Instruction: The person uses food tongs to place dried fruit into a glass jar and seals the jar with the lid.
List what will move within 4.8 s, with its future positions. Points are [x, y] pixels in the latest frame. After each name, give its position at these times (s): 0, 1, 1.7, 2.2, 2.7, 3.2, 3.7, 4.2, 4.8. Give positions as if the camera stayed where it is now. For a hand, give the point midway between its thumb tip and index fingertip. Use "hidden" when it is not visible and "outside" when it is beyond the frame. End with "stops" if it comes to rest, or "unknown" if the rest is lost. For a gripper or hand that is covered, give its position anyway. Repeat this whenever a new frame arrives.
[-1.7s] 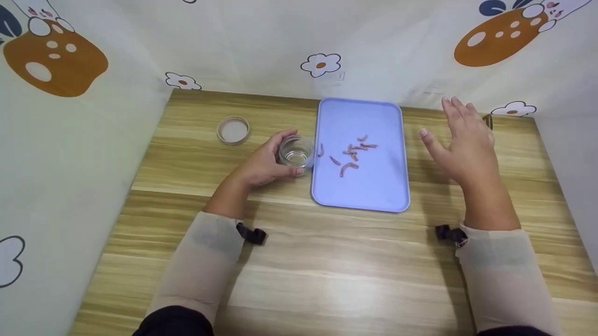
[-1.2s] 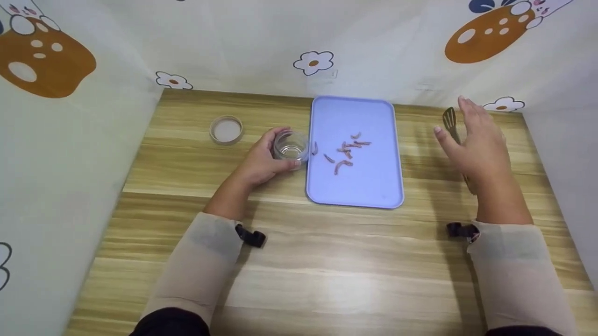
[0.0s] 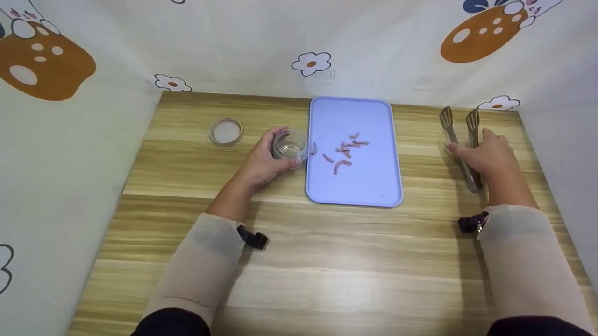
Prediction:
slotted metal food tongs: [466, 147] [465, 139] [455, 123] [434, 117] [412, 126] [394, 134] [384, 140] [380, 143] [377, 142]
right hand: [466, 138] [465, 140] [452, 129] [433, 125] [412, 134] [396, 142] [389, 148] [385, 152] [381, 155]

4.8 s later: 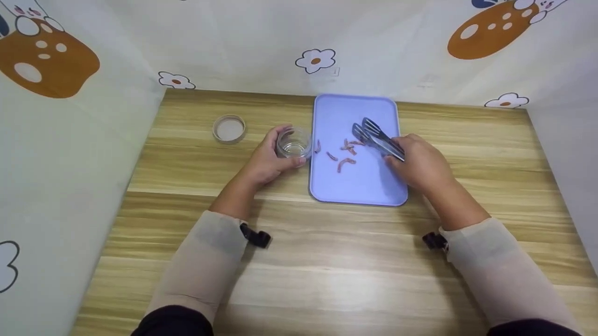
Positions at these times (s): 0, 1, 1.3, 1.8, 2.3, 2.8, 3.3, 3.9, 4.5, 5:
slotted metal food tongs: [382, 141] [386, 139] [386, 137] [385, 135] [387, 134] [388, 133] [390, 131] [384, 126] [360, 126] [336, 132]
right hand: [385, 154] [390, 152] [390, 149] [389, 146] [390, 143] [392, 144] [394, 144] [388, 140] [364, 139] [339, 145]

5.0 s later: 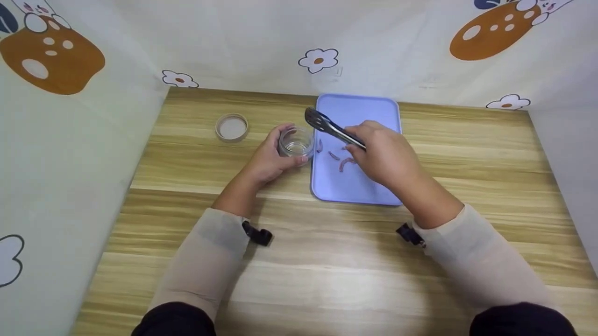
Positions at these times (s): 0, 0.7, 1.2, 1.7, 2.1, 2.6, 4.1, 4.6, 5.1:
slotted metal food tongs: [338, 132] [323, 138] [322, 140] [337, 136] [352, 137] [371, 137] [397, 140] stops
thin reddish dried fruit strip: [369, 139] [369, 139] [369, 139] [369, 139] [369, 139] [369, 139] hidden [379, 132] [379, 130]
right hand: [341, 144] [327, 150] [327, 147] [339, 145] [355, 146] [376, 146] [400, 156] [404, 153] [402, 151]

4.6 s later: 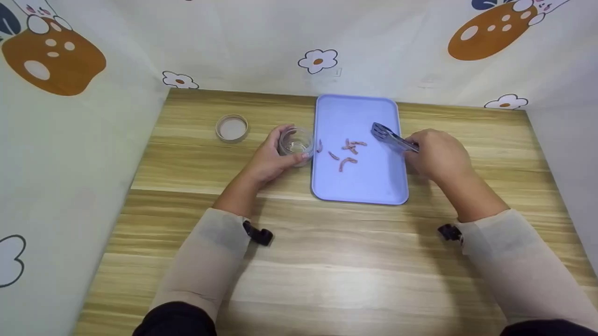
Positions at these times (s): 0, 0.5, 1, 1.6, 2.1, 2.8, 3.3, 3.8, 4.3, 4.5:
slotted metal food tongs: [398, 140] [397, 138] [385, 132] [364, 125] [342, 127] [323, 136] [321, 141] [324, 138] [343, 130] [349, 129]
thin reddish dried fruit strip: [378, 132] [378, 130] [364, 123] [339, 115] [317, 117] [298, 127] hidden hidden hidden hidden
right hand: [403, 152] [401, 150] [389, 143] [366, 136] [344, 139] [326, 147] [324, 148] [325, 145] [343, 137] [348, 138]

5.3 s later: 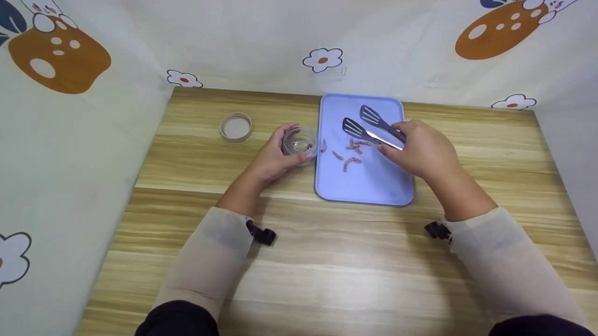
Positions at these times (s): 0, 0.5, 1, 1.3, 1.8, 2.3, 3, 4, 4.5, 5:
slotted metal food tongs: [381, 133] [390, 138] [395, 143] [397, 142] [401, 140] [403, 139] [402, 135] [384, 129] [367, 127] [347, 130]
long reddish dried fruit strip: [364, 143] hidden hidden hidden hidden [383, 130] [383, 125] [363, 118] [345, 116] [324, 118]
right hand: [382, 142] [392, 149] [396, 153] [398, 153] [402, 151] [406, 151] [406, 147] [386, 142] [369, 139] [350, 142]

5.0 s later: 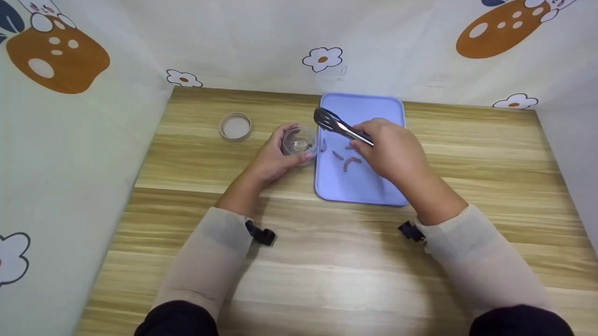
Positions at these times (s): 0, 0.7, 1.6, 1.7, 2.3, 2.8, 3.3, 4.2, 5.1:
slotted metal food tongs: [347, 130] [330, 136] [331, 138] [332, 137] [362, 134] [374, 141] [375, 147] [379, 143] [380, 139]
long reddish dried fruit strip: [323, 118] [306, 125] hidden hidden hidden hidden hidden hidden hidden
right hand: [350, 142] [331, 148] [332, 148] [333, 146] [364, 145] [376, 151] [378, 157] [383, 156] [385, 153]

